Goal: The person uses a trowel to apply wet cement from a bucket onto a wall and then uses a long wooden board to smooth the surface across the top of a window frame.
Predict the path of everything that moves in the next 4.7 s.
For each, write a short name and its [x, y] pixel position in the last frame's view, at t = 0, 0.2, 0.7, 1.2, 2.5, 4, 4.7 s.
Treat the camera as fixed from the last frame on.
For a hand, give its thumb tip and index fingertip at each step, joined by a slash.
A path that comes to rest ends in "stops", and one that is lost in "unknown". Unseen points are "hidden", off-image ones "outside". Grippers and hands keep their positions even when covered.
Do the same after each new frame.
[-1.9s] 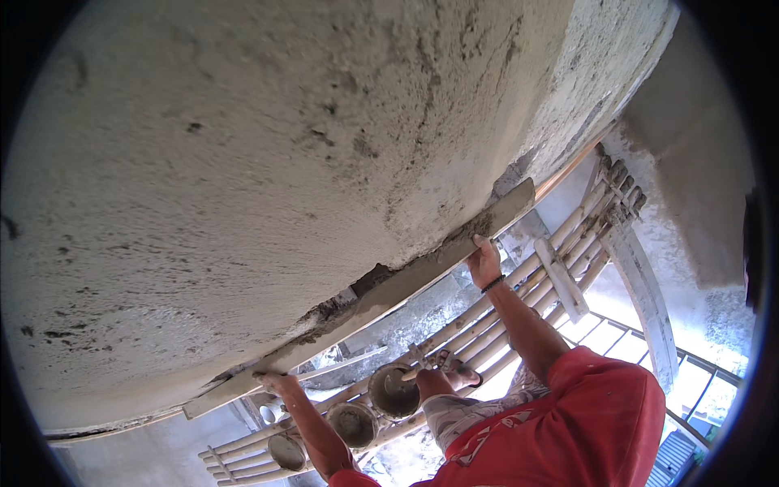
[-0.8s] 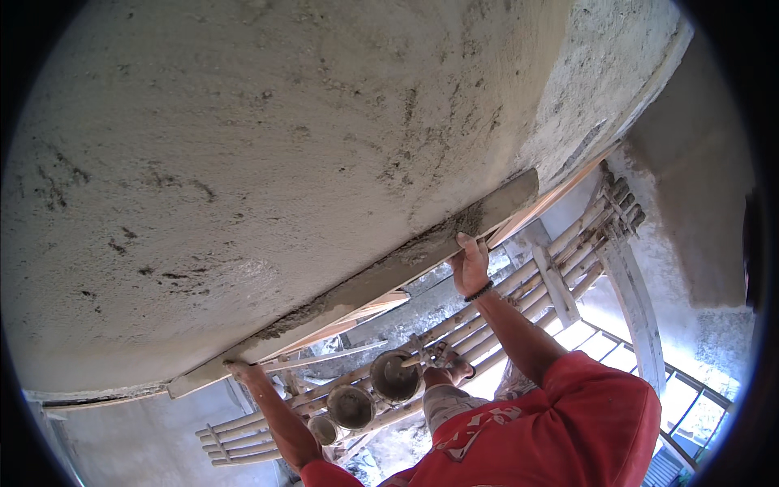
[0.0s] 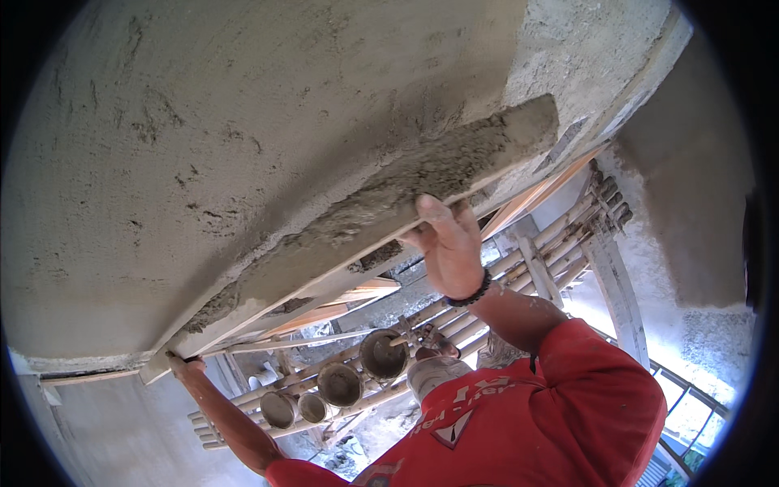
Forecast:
long wooden screed board: [298, 265] [355, 293] [435, 339] [441, 398] [391, 455] outside [381, 459]
wooden-handled trowel: [397, 342] [397, 342] [397, 342] [397, 342] [385, 363] [366, 421] [407, 359]
left hand: [165, 350]/[173, 343] [206, 364]/[215, 353] [316, 420]/[317, 410] outside outside [367, 442]/[359, 459] [385, 480]/[377, 479]
right hand: [427, 201]/[421, 184] [502, 227]/[490, 218] [543, 248]/[531, 249] [494, 312]/[485, 318] [379, 368]/[380, 367] [405, 417]/[379, 419] [400, 364]/[389, 366]

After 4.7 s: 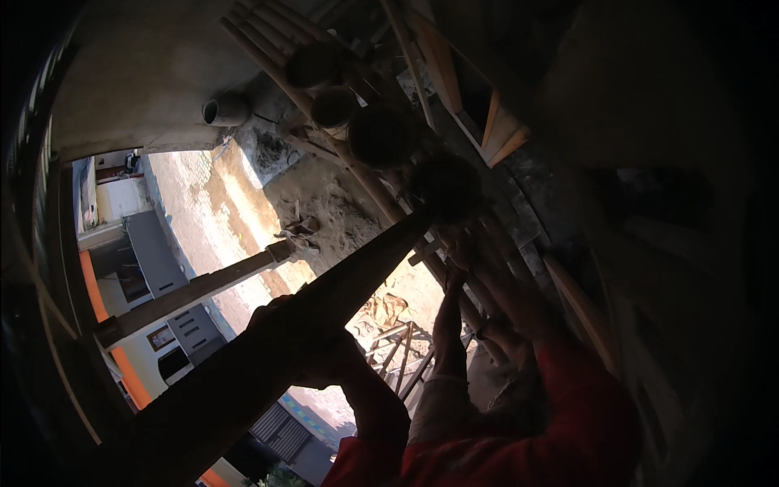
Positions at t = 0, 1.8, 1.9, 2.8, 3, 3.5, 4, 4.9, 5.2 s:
long wooden screed board: [298, 326] [591, 243] [585, 225] [592, 102] [601, 112] [709, 224] [664, 144] hidden hidden
wooden-handled trowel: [446, 234] [462, 200] stops
left hand: [263, 364]/[255, 335] [420, 26]/[424, 22] [413, 8]/[426, 14] outside outside outside outside unknown
right hand: [447, 240]/[441, 221] [617, 369]/[617, 357] [622, 364]/[622, 351] [660, 323]/[659, 309] [668, 308]/[666, 296] unknown

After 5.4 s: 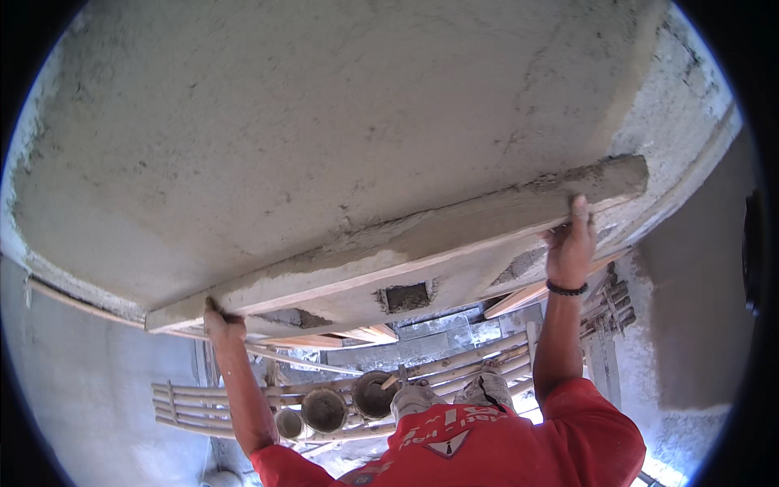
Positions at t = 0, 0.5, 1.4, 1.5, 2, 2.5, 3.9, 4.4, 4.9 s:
long wooden screed board: [365, 256] [368, 266] [350, 251] [357, 244] [381, 165] [343, 211] [285, 73] outside [261, 92]
left hand: [206, 297]/[215, 288] [195, 302]/[203, 296] [169, 295]/[177, 289] [167, 295]/[174, 288] [160, 265]/[172, 252] [147, 282]/[154, 272] [87, 240]/[96, 230] [44, 163]/[57, 158] [67, 212]/[85, 205]
right hand: [581, 200]/[566, 193] [520, 230]/[513, 225] [508, 220]/[492, 218] [522, 209]/[501, 204] [658, 105]/[629, 96] [548, 168]/[524, 178] [664, 38]/[624, 36] unknown

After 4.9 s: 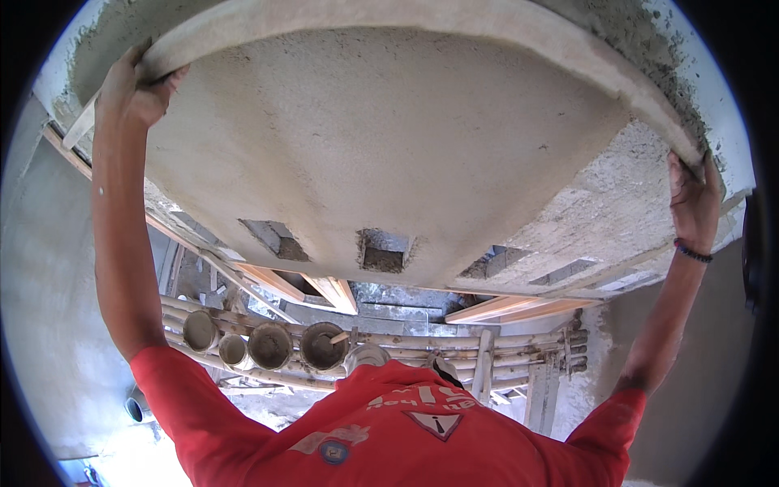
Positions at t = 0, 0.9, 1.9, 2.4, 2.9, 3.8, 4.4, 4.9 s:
long wooden screed board: [371, 12] [386, 317] [338, 403] [319, 447] [327, 455] [301, 433] [278, 465] [293, 440]
wooden-handled trowel: [337, 338] [337, 338] [337, 338] [337, 338] [337, 338] [334, 356] [292, 369] [326, 379]
left hand: [144, 44]/[156, 49] [271, 318]/[278, 310] [238, 438]/[240, 425] outside outside [287, 485]/[273, 485] [284, 425]/[273, 432] [296, 416]/[286, 427]
right hand: [703, 155]/[686, 142] [591, 302]/[568, 297] [493, 319]/[471, 324] [394, 332]/[383, 345] [331, 341]/[330, 353] [336, 347]/[327, 344] [345, 387]/[325, 381] [353, 389]/[342, 381]

